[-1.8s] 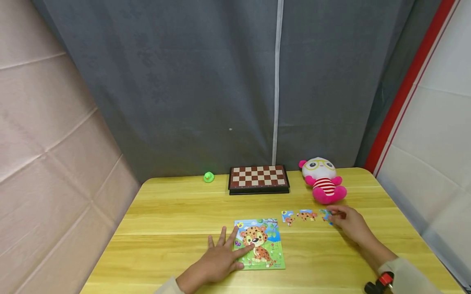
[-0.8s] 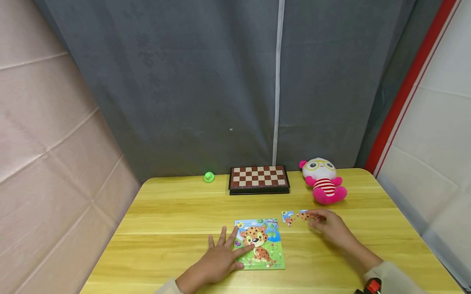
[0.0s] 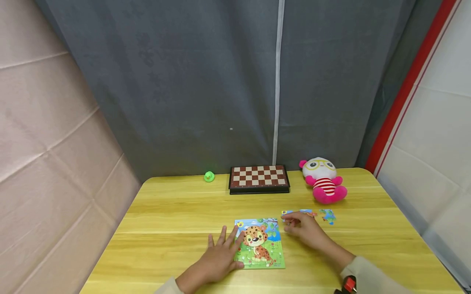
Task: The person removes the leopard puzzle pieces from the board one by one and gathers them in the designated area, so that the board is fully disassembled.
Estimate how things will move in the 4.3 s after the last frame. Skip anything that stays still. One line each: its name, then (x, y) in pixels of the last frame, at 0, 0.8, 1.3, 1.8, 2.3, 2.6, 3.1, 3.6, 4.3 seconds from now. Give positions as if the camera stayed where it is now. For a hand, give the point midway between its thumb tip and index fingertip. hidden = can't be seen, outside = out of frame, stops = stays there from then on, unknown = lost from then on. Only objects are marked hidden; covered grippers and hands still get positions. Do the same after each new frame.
right hand: (284, 225) (255, 235) (245, 239) (243, 243) stops

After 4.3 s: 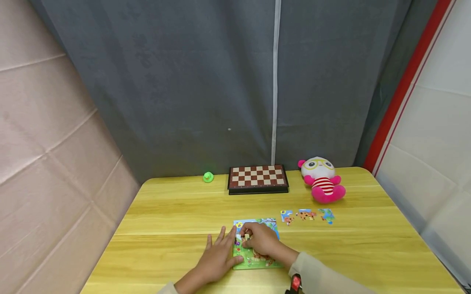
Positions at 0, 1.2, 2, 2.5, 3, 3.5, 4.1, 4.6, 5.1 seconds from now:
puzzle piece with leopard cheek and purple flower: (244, 238) (247, 235) (250, 233) (261, 230) (273, 230) (285, 230) (288, 232) stops
right hand: (241, 245) (244, 240) (248, 235) (258, 232) (271, 231) (284, 232) (287, 233) stops

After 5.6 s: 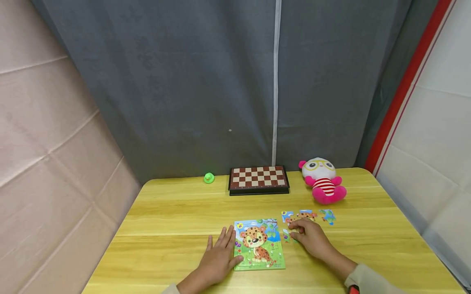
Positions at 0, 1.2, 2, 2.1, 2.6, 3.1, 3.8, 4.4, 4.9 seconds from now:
right hand: (291, 234) (284, 232) (265, 233) (262, 235) (252, 242) stops

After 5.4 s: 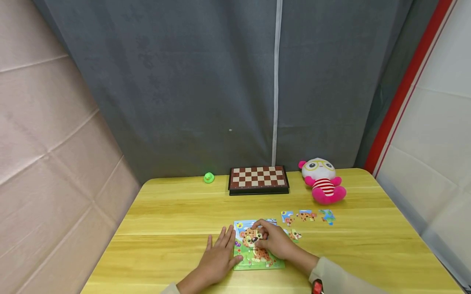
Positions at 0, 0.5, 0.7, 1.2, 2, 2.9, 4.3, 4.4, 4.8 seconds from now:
puzzle piece with leopard nose: (258, 238) (258, 236) (259, 235) (271, 233) (298, 232) (310, 232) (311, 235) stops
right hand: (252, 239) (254, 236) (255, 234) (270, 231) (296, 228) (310, 228) (310, 230) (309, 230) (305, 230)

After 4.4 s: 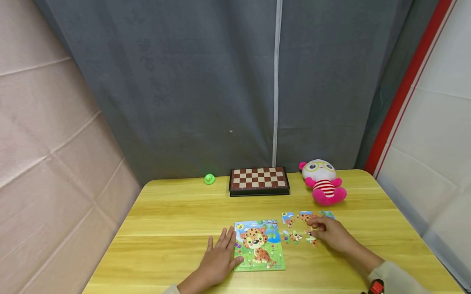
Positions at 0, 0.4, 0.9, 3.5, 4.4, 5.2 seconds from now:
puzzle piece with blue pond and grass: (273, 241) (273, 241) (273, 241) (273, 240) (280, 238) (302, 237)
right hand: (310, 231) (305, 231) (292, 234) (267, 243) (278, 238) (301, 234)

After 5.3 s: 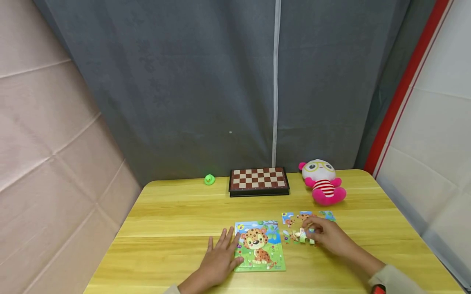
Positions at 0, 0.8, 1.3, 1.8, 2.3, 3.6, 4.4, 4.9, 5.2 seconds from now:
puzzle piece with blue pond and grass: (306, 236) (334, 235) (334, 235) (333, 236) (333, 236) hidden (335, 236) stops
right hand: (305, 233) (333, 233) (334, 234) (333, 234) (332, 233) (312, 233) (273, 243) (252, 251) (244, 256)

